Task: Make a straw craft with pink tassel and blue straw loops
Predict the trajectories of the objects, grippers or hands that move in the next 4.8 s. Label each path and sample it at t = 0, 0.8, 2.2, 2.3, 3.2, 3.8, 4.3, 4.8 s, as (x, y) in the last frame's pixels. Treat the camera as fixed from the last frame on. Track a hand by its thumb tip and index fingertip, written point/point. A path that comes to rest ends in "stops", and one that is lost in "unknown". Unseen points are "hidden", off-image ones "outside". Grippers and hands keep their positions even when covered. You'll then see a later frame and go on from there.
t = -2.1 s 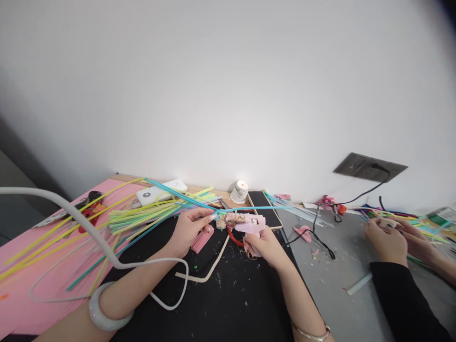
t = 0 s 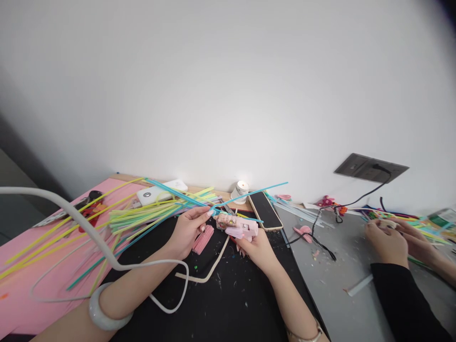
pink hot glue gun: (241, 227) (244, 225) (244, 225) (245, 225) (245, 225) (248, 224) (252, 221) (286, 211)
right hand: (232, 234)/(233, 240) (235, 233)/(231, 226) (236, 233)/(231, 225) (236, 233)/(231, 225) (238, 232)/(232, 221) (240, 230)/(234, 217) (244, 223)/(241, 210) (281, 215)/(283, 212)

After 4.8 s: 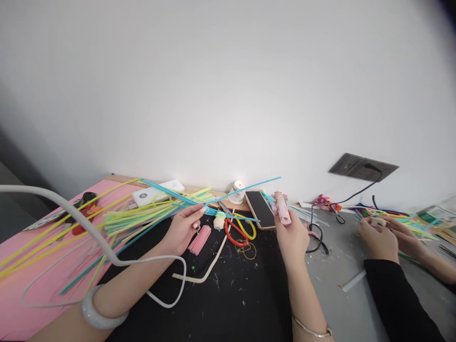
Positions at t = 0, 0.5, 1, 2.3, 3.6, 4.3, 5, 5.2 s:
pink hot glue gun: (282, 209) (292, 228) hidden (296, 235) stops
blue straw with looped end: (231, 195) (230, 195) (233, 198) (231, 218) (238, 221) (228, 224) (218, 228) (215, 228)
left hand: (207, 211)/(204, 205) (207, 212)/(204, 206) (210, 214)/(208, 209) (216, 220)/(213, 217) (214, 219)/(211, 216) (214, 219)/(212, 216) (213, 217)/(210, 212) (213, 216)/(209, 209)
right hand: (278, 214)/(280, 211) (300, 239)/(297, 227) unknown

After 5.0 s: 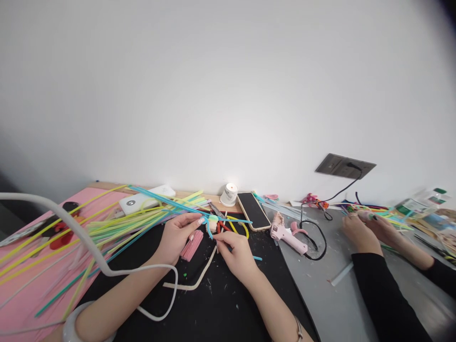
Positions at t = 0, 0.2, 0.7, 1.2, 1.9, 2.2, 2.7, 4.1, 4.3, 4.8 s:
blue straw with looped end: (210, 232) (207, 232) (205, 232) (203, 231) (201, 243) (199, 253) stops
left hand: (205, 221)/(202, 216) (205, 220)/(201, 213) (207, 222)/(202, 215) (209, 223)/(204, 215) (208, 223)/(204, 215) (213, 226)/(210, 220) (216, 229)/(213, 227) stops
right hand: (218, 241)/(209, 241) (216, 243)/(206, 243) (209, 245)/(199, 245) (206, 243)/(197, 243) (207, 241)/(201, 244) (221, 230)/(217, 238) (218, 232)/(216, 241) (217, 234)/(214, 238) stops

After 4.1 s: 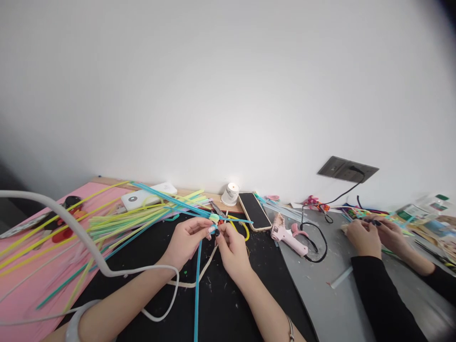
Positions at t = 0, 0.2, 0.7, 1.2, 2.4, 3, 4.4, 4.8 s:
blue straw with looped end: (199, 253) (200, 253) (200, 253) (199, 253) (214, 249) (209, 255) (203, 255) (203, 255)

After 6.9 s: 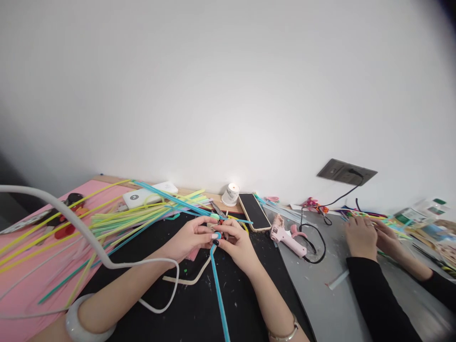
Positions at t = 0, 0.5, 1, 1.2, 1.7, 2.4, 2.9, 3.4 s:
blue straw with looped end: (213, 259) (226, 246) (238, 235) (236, 227) (236, 222) (232, 224) (229, 215) (213, 198)
left hand: (221, 235)/(220, 224) (210, 219)/(208, 213) (215, 225)/(213, 220) (217, 229)/(215, 221) (220, 234)/(217, 228) (223, 243)/(218, 240) (217, 230)/(214, 227) (207, 220)/(205, 214)
right hand: (215, 240)/(212, 228) (234, 222)/(233, 234) (221, 230)/(220, 228) (224, 227)/(224, 227) (228, 223)/(228, 234) (228, 223)/(231, 235) (239, 219)/(236, 220) (284, 239)/(286, 228)

